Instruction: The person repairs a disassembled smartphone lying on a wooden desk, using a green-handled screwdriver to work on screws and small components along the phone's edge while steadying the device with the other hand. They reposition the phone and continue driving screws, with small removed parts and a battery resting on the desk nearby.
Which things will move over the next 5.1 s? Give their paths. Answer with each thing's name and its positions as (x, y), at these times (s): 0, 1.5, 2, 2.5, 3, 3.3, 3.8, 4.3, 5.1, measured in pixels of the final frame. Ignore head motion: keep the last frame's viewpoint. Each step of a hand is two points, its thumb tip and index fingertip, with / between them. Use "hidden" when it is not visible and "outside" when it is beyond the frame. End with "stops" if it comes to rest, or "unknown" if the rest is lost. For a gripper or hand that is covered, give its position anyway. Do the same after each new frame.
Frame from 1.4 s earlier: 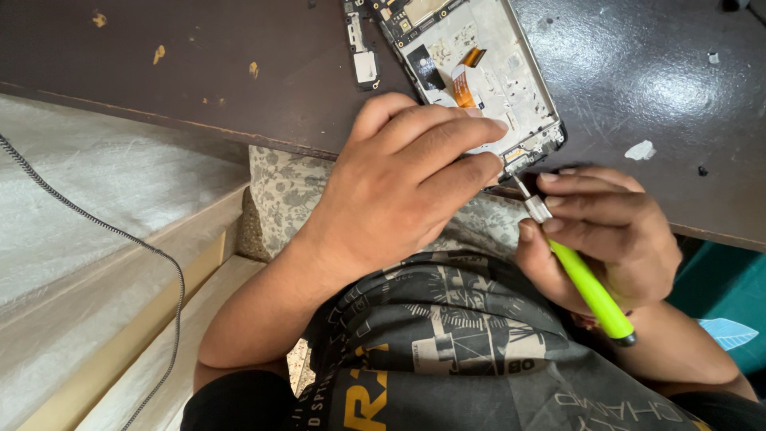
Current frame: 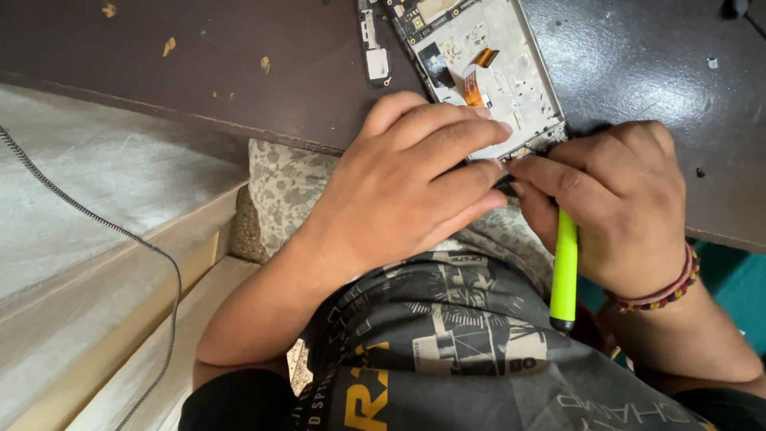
green-handled screwdriver: (566, 245) (615, 245) (573, 257) (568, 255) (559, 256) (554, 257) (550, 257) (567, 253) (567, 251)
right hand: (520, 182)/(519, 166) (531, 200)/(564, 197) (514, 202)/(548, 210) (510, 203)/(543, 212) (514, 193)/(539, 214) (515, 196)/(535, 220) (518, 194)/(536, 224) (516, 197)/(543, 213) (516, 193)/(544, 211)

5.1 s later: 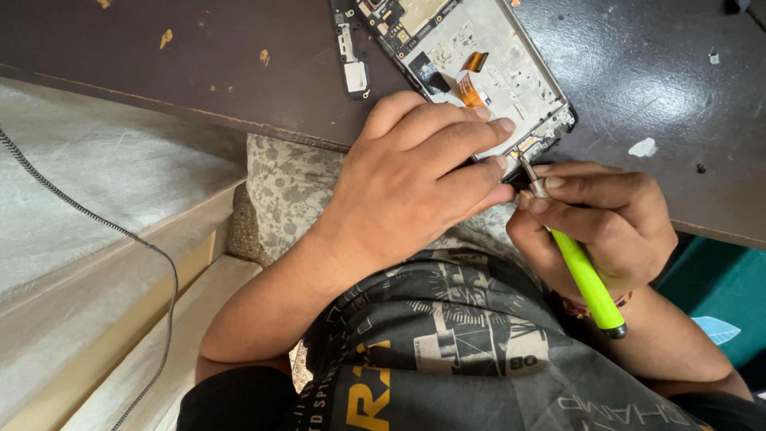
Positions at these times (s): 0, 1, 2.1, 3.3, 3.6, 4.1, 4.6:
green-handled screwdriver: (571, 251) (589, 248) (587, 243) (576, 245) (579, 245) (579, 247) (583, 250)

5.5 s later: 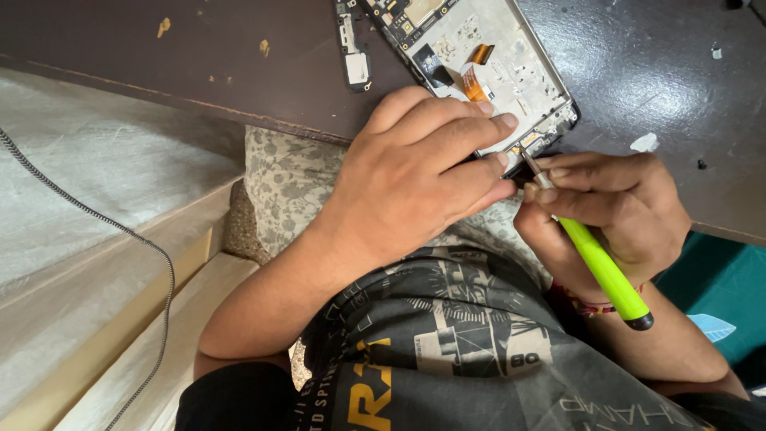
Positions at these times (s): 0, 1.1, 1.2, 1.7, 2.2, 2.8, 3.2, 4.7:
green-handled screwdriver: (585, 242) (591, 245) (590, 245) (583, 245) (589, 248) (591, 246) (587, 247) (565, 247)

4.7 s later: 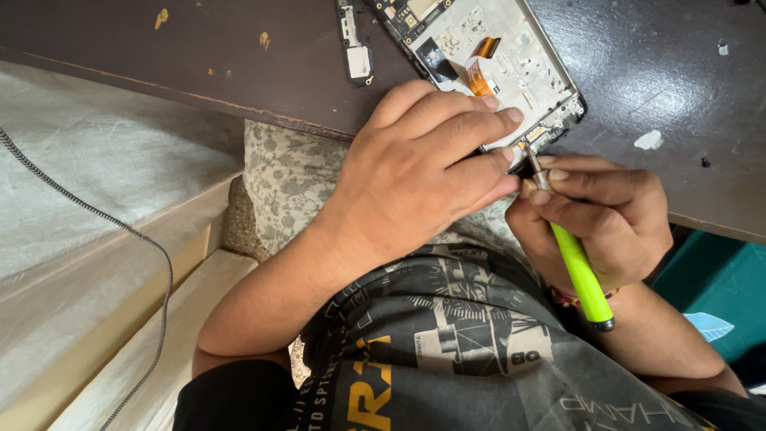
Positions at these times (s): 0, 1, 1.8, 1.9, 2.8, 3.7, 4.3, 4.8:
left hand: (503, 190)/(485, 174) (497, 190)/(481, 175) (499, 190)/(479, 176) (499, 189)/(481, 176) (502, 188)/(489, 169) (506, 186)/(487, 169) (505, 186)/(494, 163) (504, 184)/(498, 160)
right hand: (516, 184)/(548, 202) (521, 182)/(557, 203) (523, 181)/(551, 202) (523, 179)/(549, 201) (521, 177)/(543, 198) (522, 175)/(541, 196) stops

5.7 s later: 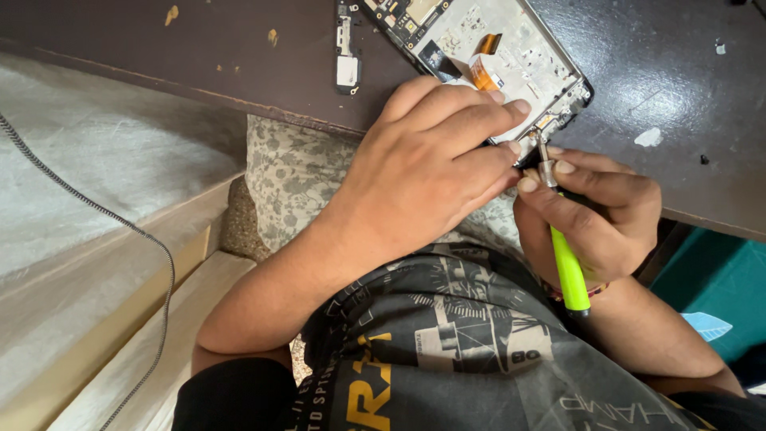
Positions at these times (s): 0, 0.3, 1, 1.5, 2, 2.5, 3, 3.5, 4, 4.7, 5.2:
green-handled screwdriver: (559, 232) (563, 233) (597, 236) (584, 233) (574, 233) (573, 236) (570, 235) (638, 229) (625, 224) (589, 229) (591, 228)
left hand: (509, 181)/(505, 160) (511, 181)/(504, 163) (515, 185)/(516, 146) (516, 181)/(508, 151) (510, 176)/(516, 147) (506, 172)/(510, 152) (506, 172)/(512, 151) (509, 168)/(508, 150) (510, 168)/(513, 148) (517, 170)/(519, 151) (519, 171)/(518, 152)
right hand: (522, 180)/(532, 190) (528, 178)/(537, 189) (535, 186)/(560, 187) (523, 181)/(551, 189) (528, 179)/(548, 184) (530, 183)/(548, 187) (528, 181)/(547, 186) (562, 184)/(596, 182) (555, 186)/(587, 182) (544, 180)/(577, 189) (545, 172)/(581, 190)

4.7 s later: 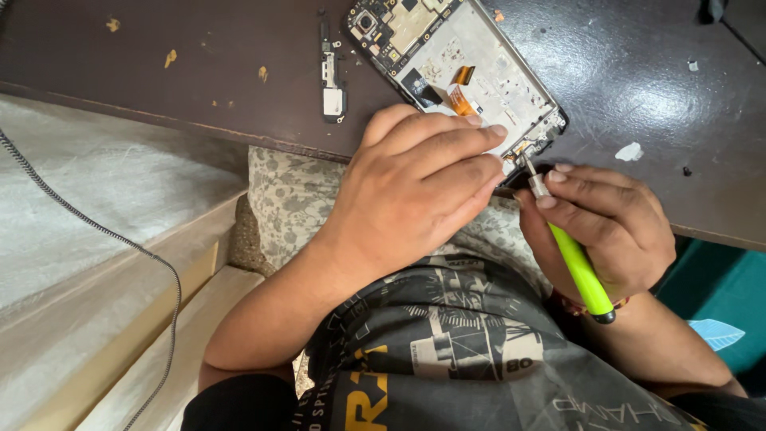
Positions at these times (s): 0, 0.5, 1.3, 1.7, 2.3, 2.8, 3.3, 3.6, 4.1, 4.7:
green-handled screwdriver: (564, 242) (565, 242) (557, 240) (553, 240) (650, 227) (598, 205) (601, 191) (600, 194) (597, 185) (703, 200)
left hand: (493, 189)/(494, 171) (495, 189)/(492, 173) (494, 187)/(488, 171) (495, 187)/(488, 171) (490, 190)/(487, 175) (484, 194)/(482, 178) (486, 192)/(481, 176) stops
right hand: (521, 196)/(549, 205) (522, 189)/(554, 206) (520, 185)/(549, 205) (520, 191)/(546, 203) (579, 175)/(590, 160) (533, 180)/(525, 156) (534, 180)/(526, 149) (532, 181)/(527, 152) (540, 179)/(528, 152) (624, 160)/(610, 150)

